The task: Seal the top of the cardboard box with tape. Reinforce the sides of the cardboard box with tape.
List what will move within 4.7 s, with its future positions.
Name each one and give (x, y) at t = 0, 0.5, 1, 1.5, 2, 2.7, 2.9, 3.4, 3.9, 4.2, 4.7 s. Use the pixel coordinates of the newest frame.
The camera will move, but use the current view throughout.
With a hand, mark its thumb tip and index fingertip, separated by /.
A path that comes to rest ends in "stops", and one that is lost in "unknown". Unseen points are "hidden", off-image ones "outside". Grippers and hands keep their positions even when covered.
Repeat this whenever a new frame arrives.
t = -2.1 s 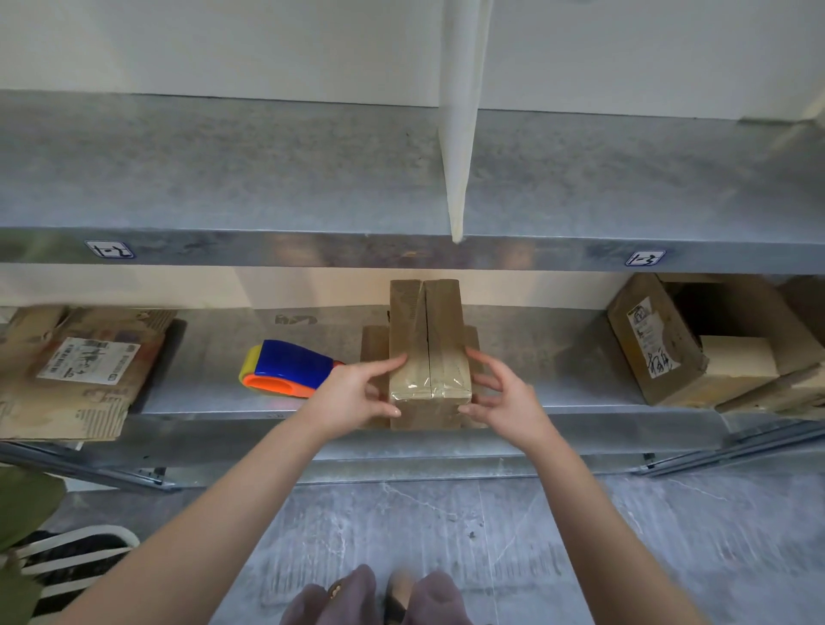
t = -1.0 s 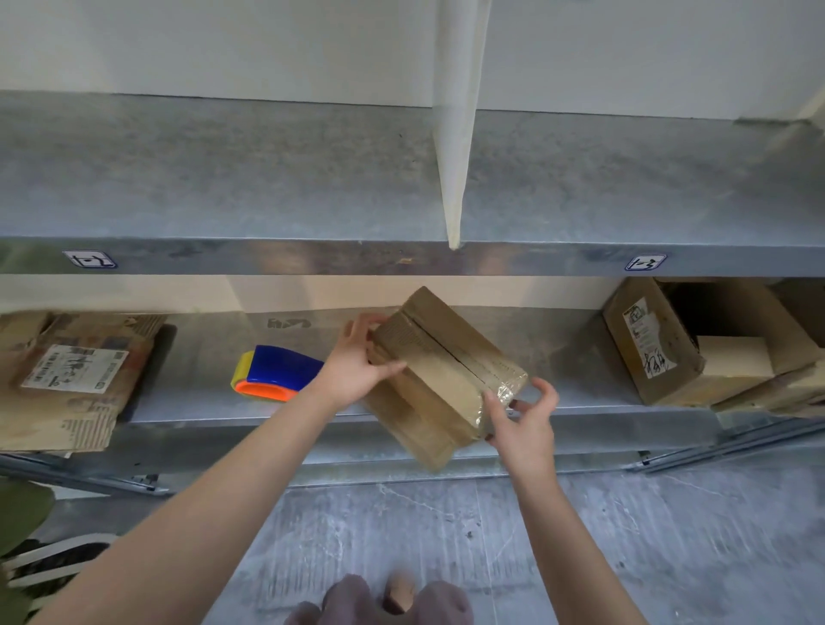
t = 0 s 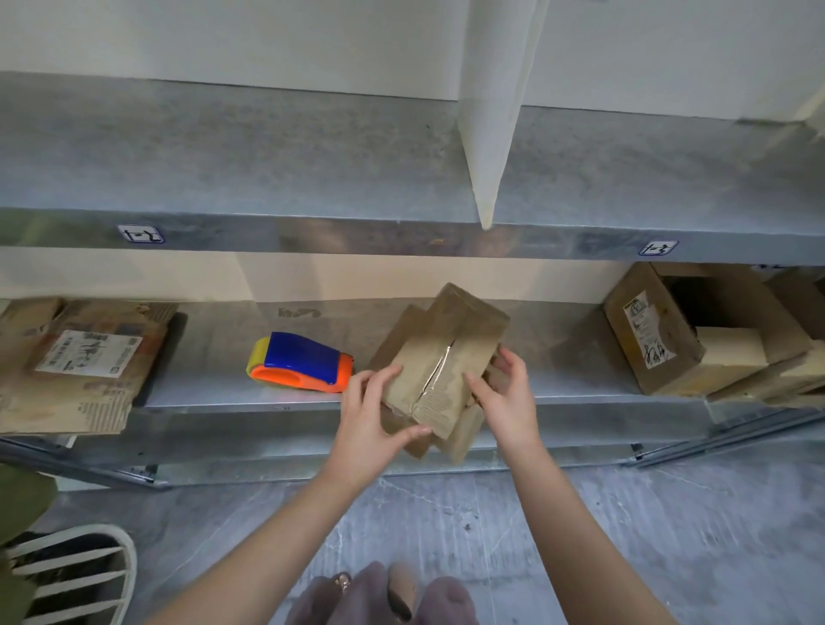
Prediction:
narrow brown cardboard box: (442, 370) (425, 353) (427, 339) stops
blue and orange tape dispenser: (300, 363) (300, 363) (300, 363) (300, 363) (297, 365) (296, 369) (295, 372) (276, 379) (243, 370) stops
left hand: (431, 429)/(401, 365) (414, 387)/(396, 344) (411, 360)/(404, 313) (347, 399)/(348, 359) (291, 398)/(302, 349) (299, 381)/(317, 349) (294, 384)/(313, 350) (272, 390)/(293, 355) (243, 387)/(258, 350) (240, 393)/(258, 355) (233, 395)/(255, 353)
right hand: (461, 370)/(493, 347) (426, 395)/(454, 331) (443, 356)/(459, 315) (428, 402)/(429, 366) (337, 409)/(347, 372) (348, 401)/(360, 367) (347, 401)/(360, 365) (342, 398)/(353, 361) (319, 385)/(330, 368) (317, 383)/(330, 363) (308, 381)/(305, 367)

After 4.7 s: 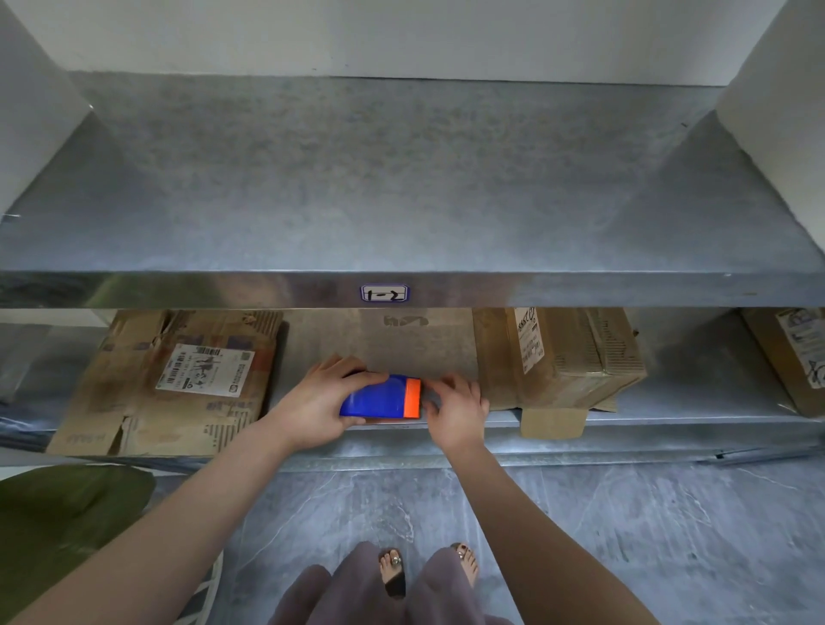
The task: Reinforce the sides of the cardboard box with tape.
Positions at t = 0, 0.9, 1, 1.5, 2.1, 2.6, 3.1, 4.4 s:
blue and orange tape dispenser: (375, 398) (389, 377) (396, 374) (462, 394) (493, 381) (486, 375) (484, 371) (460, 372)
left hand: (365, 421)/(384, 375) (369, 403)/(388, 346) (371, 402)/(392, 342) (451, 428)/(455, 357) (472, 413)/(478, 345) (457, 398)/(481, 349) (465, 398)/(473, 339) (440, 391)/(454, 336)
right hand: (429, 400)/(422, 383) (466, 384)/(456, 386) (493, 381)/(486, 385) (696, 375)/(688, 376) (690, 366)/(689, 370) (647, 366)/(638, 370) (618, 380)/(623, 366) (579, 366)/(582, 330)

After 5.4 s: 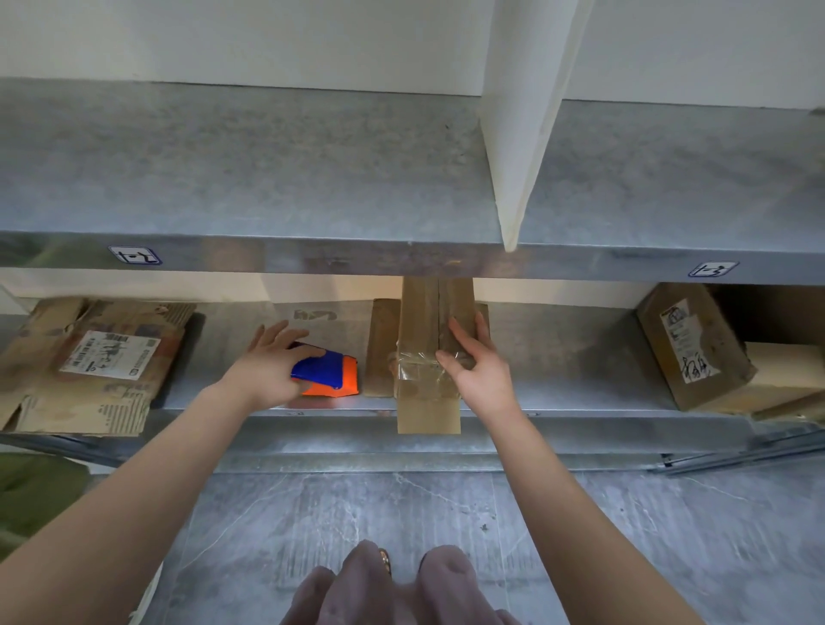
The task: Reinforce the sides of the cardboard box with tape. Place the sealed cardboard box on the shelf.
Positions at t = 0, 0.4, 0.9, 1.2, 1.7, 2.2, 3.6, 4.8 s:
narrow brown cardboard box: (433, 353) (437, 351) (441, 349) (439, 350) (440, 352) (446, 354) (461, 356) (462, 338)
left hand: (315, 382)/(321, 351) (429, 383)/(430, 344) (407, 377)/(399, 341) (422, 373)/(409, 349) (419, 377)/(403, 341) (425, 382)/(432, 332) (459, 363)/(428, 311) (433, 409)/(413, 364)
right hand: (438, 352)/(448, 319) (448, 347)/(455, 313) (462, 378)/(460, 345) (457, 380)/(460, 345) (492, 382)/(471, 336) (470, 374)/(475, 338) (504, 389)/(514, 334) (451, 410)/(491, 378)

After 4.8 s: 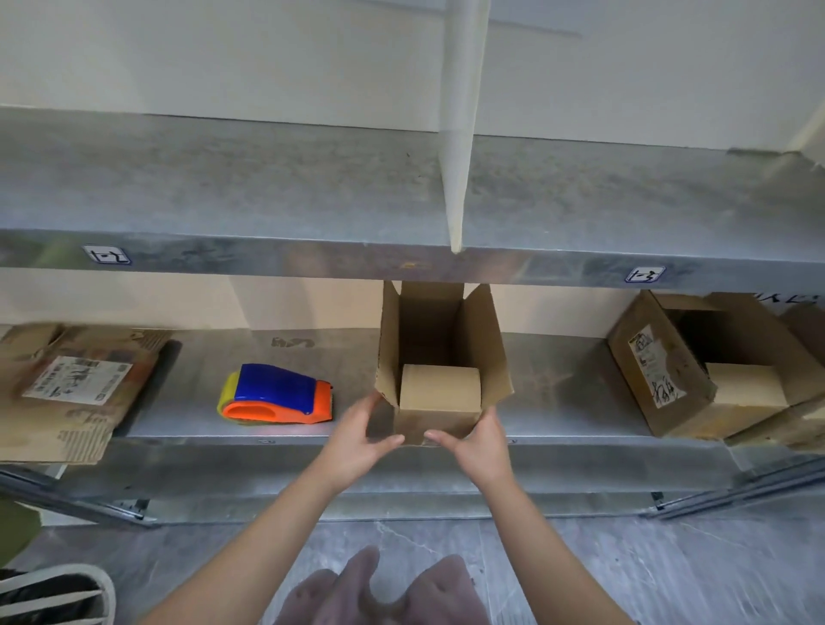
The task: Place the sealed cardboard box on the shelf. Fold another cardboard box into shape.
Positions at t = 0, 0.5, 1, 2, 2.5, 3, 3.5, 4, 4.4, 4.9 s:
narrow brown cardboard box: (438, 365) (548, 376) (624, 376) (641, 372) stops
printed cardboard box with white label: (72, 392) (72, 392) (72, 392) (72, 392) (72, 392) (72, 392) (63, 399) (62, 409) (245, 409) (433, 381)
left hand: (405, 431)/(386, 386) (441, 416)/(447, 363) (627, 436)/(596, 413) (516, 461)/(520, 401) (113, 490)/(123, 427) outside outside outside (141, 441)/(119, 356) (389, 414)/(341, 328)
right hand: (423, 433)/(464, 400) (537, 437)/(578, 400) (658, 438)/(689, 409) (557, 464)/(563, 413) (168, 484)/(187, 432) (32, 426)/(64, 389) (72, 417)/(110, 377) (93, 434)/(125, 367) (284, 464)/(324, 385) (482, 429)/(534, 364)

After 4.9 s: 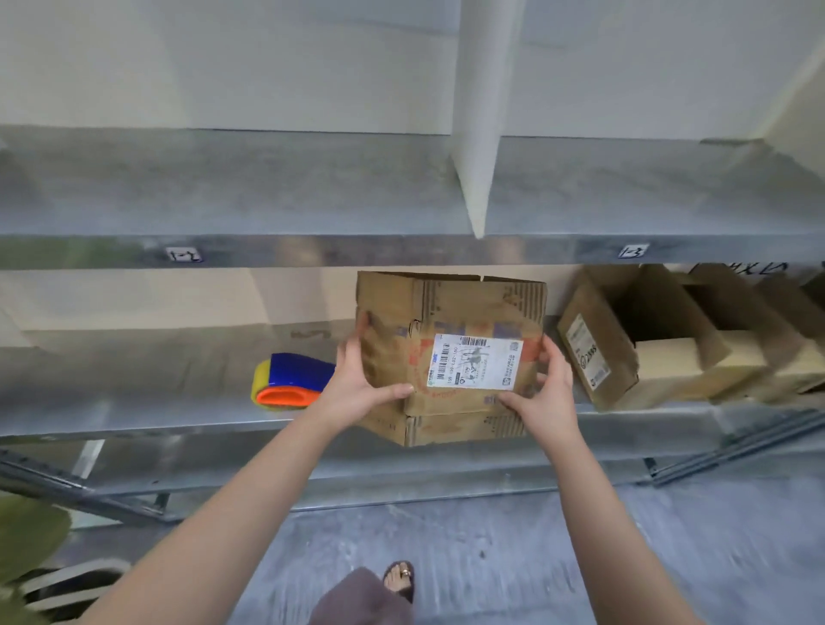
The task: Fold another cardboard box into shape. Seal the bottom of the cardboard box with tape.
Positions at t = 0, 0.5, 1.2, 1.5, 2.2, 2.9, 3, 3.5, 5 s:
blue and orange tape dispenser: (294, 381) (294, 381) (294, 381) (294, 381) (294, 381) (294, 381) (294, 381) (312, 383) (289, 370)
printed cardboard box with white label: (449, 358) (481, 343) (474, 350) (483, 369) (470, 343) stops
left hand: (416, 386)/(366, 314) (459, 355)/(428, 295) (454, 339)/(436, 308) (462, 368)/(447, 330) (448, 344)/(432, 305) (310, 410)/(304, 370) (300, 416)/(298, 371) (307, 391)/(322, 364) (286, 359)/(300, 339)
right hand: (496, 397)/(539, 338) (517, 342)/(547, 298) (515, 334)/(522, 301) (524, 357)/(529, 330) (515, 339)/(525, 307) (370, 415)/(363, 380) (353, 422)/(348, 383) (354, 407)/(364, 378) (350, 397)/(366, 369)

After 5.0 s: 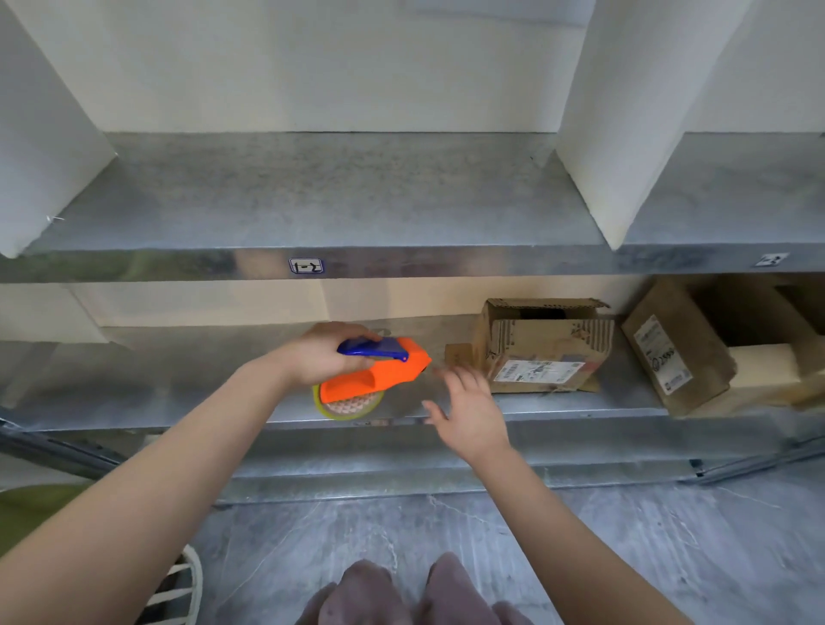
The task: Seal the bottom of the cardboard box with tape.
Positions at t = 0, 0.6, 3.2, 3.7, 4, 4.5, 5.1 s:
blue and orange tape dispenser: (371, 374) (464, 367) hidden (486, 317) (469, 315) (414, 333) (445, 334)
left hand: (374, 364)/(380, 342) (466, 366)/(475, 333) unknown
right hand: (427, 400)/(439, 371) (524, 369)/(524, 366) (597, 345)/(585, 351) (583, 334)/(588, 306) (574, 338)/(577, 307) (570, 342)/(572, 309) (568, 340)/(572, 309)

